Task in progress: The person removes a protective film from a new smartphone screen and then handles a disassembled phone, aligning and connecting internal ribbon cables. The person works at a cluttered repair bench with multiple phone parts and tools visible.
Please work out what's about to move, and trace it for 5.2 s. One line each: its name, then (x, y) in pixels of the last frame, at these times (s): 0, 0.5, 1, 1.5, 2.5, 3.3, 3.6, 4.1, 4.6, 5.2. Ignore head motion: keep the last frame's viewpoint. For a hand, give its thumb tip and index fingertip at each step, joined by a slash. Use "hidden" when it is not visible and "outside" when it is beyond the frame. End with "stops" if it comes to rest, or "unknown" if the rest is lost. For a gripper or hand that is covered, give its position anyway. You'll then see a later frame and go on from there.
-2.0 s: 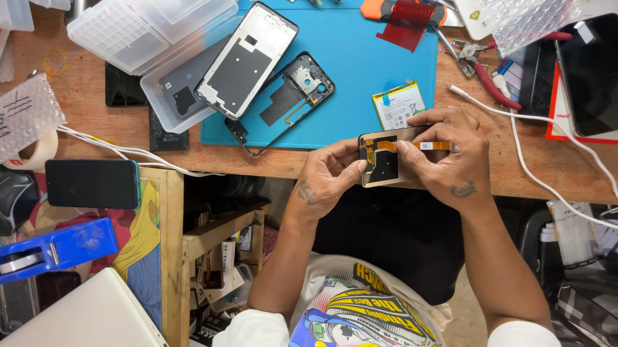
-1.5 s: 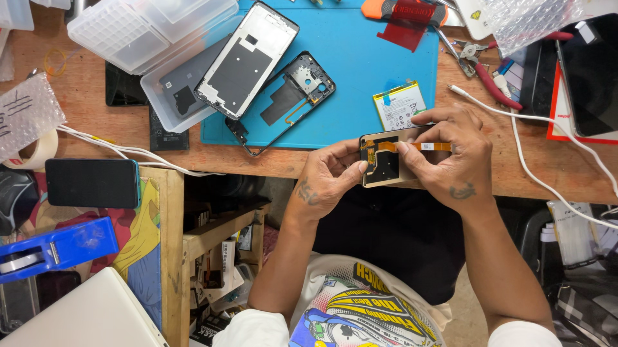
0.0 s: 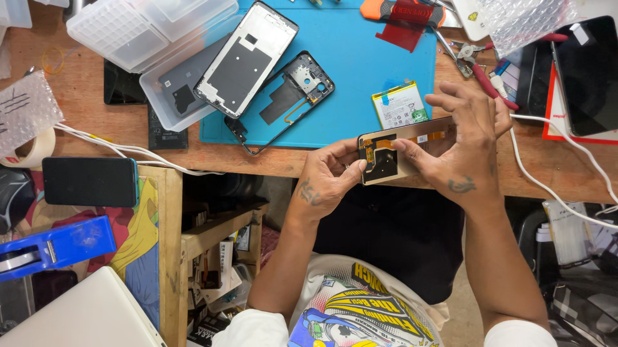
smartphone screen with orange ribbon cable: (413, 148) (409, 149) (411, 148) (426, 135) (474, 134) (523, 142) (518, 134) (520, 123) (520, 100) (517, 96)
left hand: (366, 162)/(373, 142) (363, 161)/(370, 139) (369, 159)/(372, 138) (370, 157)/(372, 137) (396, 142)/(403, 139) (411, 156)/(422, 160) (417, 166)/(427, 161) (436, 160)/(435, 159) (440, 150)/(434, 149) (441, 145)/(438, 146)
right hand: (392, 146)/(427, 102) (367, 172)/(400, 106) (373, 169)/(408, 106) (528, 156)/(582, 129) (476, 160)/(474, 142) (528, 200)/(503, 115) (531, 189)/(511, 108) (537, 170)/(508, 86) (539, 150)/(494, 65) (544, 138)/(504, 63)

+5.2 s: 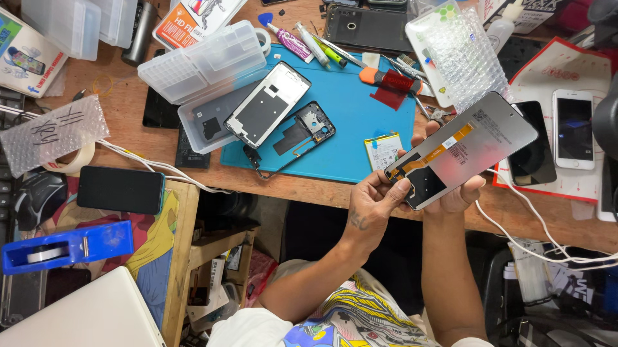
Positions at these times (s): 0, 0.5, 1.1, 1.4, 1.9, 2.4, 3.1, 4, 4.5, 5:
smartphone screen with orange ribbon cable: (461, 150) (462, 152) (461, 152) (458, 149) (439, 152) (436, 155) (428, 163) (432, 153) (419, 150) (415, 167)
left hand: (406, 182)/(406, 183) (399, 177)/(402, 182) (392, 173)/(400, 182) (392, 173)/(399, 180) (379, 147)/(375, 142) (405, 131)/(406, 132) (402, 117)/(402, 115) (357, 148)/(355, 151) (402, 160)/(391, 143) (436, 151)/(421, 111)
right hand: (481, 182)/(453, 125) (482, 184)/(453, 129) (484, 183)/(451, 128) (483, 173)/(448, 124) (480, 157)/(429, 123) (478, 152)/(423, 132) (472, 158)/(422, 131) (472, 158)/(423, 131) (458, 151)/(408, 132) (448, 159)/(403, 139)

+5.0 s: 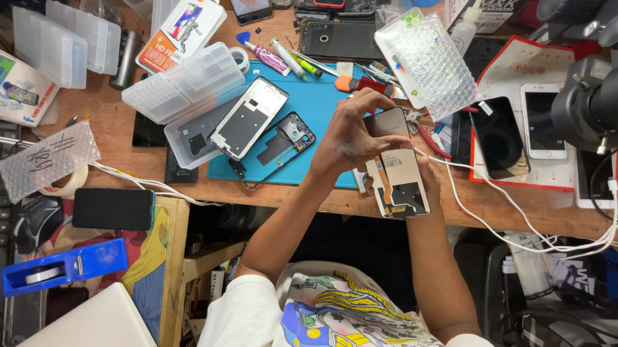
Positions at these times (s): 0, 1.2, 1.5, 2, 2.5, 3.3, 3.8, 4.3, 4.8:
smartphone screen with orange ribbon cable: (396, 164) (417, 142) (417, 145) (414, 145) (421, 143) (399, 157) (393, 169) (413, 160) (428, 156)
left hand: (412, 147)/(397, 110) (398, 187)/(371, 144) (406, 195)/(377, 140) (407, 193)/(378, 140) (410, 192)/(378, 140) (395, 175)/(365, 122) (395, 166)/(354, 98) (249, 170)/(195, 153) (260, 158)/(199, 129)
right hand: (427, 155)/(385, 139) (440, 155)/(403, 120) (433, 168)/(410, 126) (429, 170)/(414, 128) (426, 172)/(414, 130) (395, 182)/(414, 134) (393, 201)/(403, 144) (415, 189)/(416, 145) (441, 177)/(416, 139)

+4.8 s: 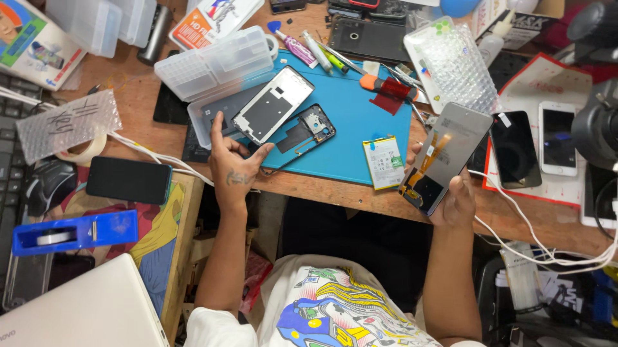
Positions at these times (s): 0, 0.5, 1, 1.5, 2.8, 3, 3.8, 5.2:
smartphone screen with orange ribbon cable: (445, 158) (450, 151) (448, 156) (453, 162) (411, 173) (409, 169) (402, 159) (386, 154)
silver and black phone midframe: (273, 105) (272, 105) (271, 105) (310, 126) (366, 164) (377, 168) (382, 164) (371, 159)
left hand: (275, 147)/(218, 113) (275, 147)/(229, 114) (277, 141)/(236, 107) (303, 158)/(262, 110) (351, 184)/(343, 109) (366, 191)/(355, 114) (380, 186)/(339, 95) (377, 177)/(335, 95)
right hand: (458, 179)/(434, 140) (485, 165)/(436, 137) (481, 170)/(431, 140) (480, 179)/(440, 141) (419, 215)/(432, 138) (418, 210)/(430, 136) (415, 206)/(423, 125) (400, 203)/(409, 126)

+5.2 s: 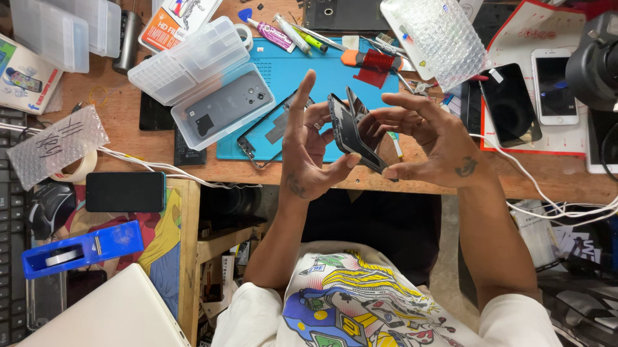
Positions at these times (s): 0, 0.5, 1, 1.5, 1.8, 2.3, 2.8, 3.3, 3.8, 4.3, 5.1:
smartphone screen with orange ribbon cable: (370, 128) (365, 130) (362, 130) (359, 131) (359, 133) (361, 132) (360, 130) (359, 124) (344, 125) (348, 125) (349, 129)
silver and black phone midframe: (351, 135) (343, 134) (339, 133) (339, 134) (340, 135) (346, 136) (348, 134) (353, 129) (342, 129) (345, 129) (346, 132)
left hand: (360, 153)/(308, 74) (358, 154)/(306, 74) (356, 153)/(303, 75) (356, 156)/(305, 78) (356, 168)/(306, 78) (373, 172)/(321, 78) (372, 166)/(322, 77) (363, 154)/(321, 70) (346, 153)/(296, 66) (349, 151)/(295, 70) (350, 160)/(309, 81)
right hand: (389, 177)/(389, 96) (384, 180)/(381, 100) (379, 178)/(379, 101) (377, 180)/(377, 101) (376, 178)/(378, 101) (378, 179)/(384, 101) (378, 178)/(383, 101) (375, 168)/(383, 93) (405, 138)/(382, 119) (388, 146)/(379, 121) (390, 151)/(378, 125)

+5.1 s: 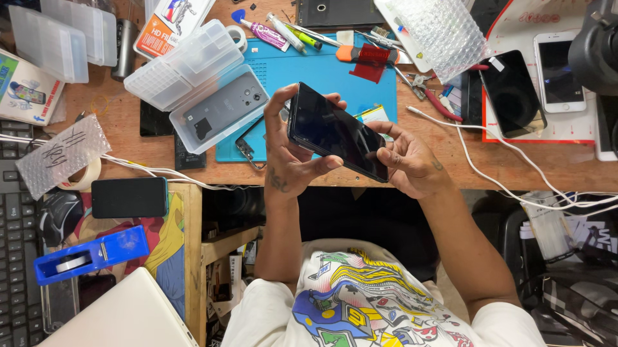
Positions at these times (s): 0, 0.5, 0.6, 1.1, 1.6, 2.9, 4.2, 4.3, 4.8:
smartphone screen with orange ribbon cable: (341, 132) (338, 132) (337, 133) (337, 136) (336, 140) (359, 124) (366, 132) stops
left hand: (341, 164)/(296, 87) (337, 165)/(296, 86) (336, 165)/(295, 87) (335, 166)/(294, 91) (335, 174)/(286, 85) (298, 128)/(310, 121) (313, 136)/(314, 136) stops
right hand: (384, 151)/(371, 125) (382, 152)/(370, 126) (383, 153)/(370, 126) (382, 155)/(369, 128) (379, 156)/(366, 130) (395, 152)/(396, 125) (395, 156)/(397, 129) (396, 156)/(397, 130) (395, 153)/(396, 134)

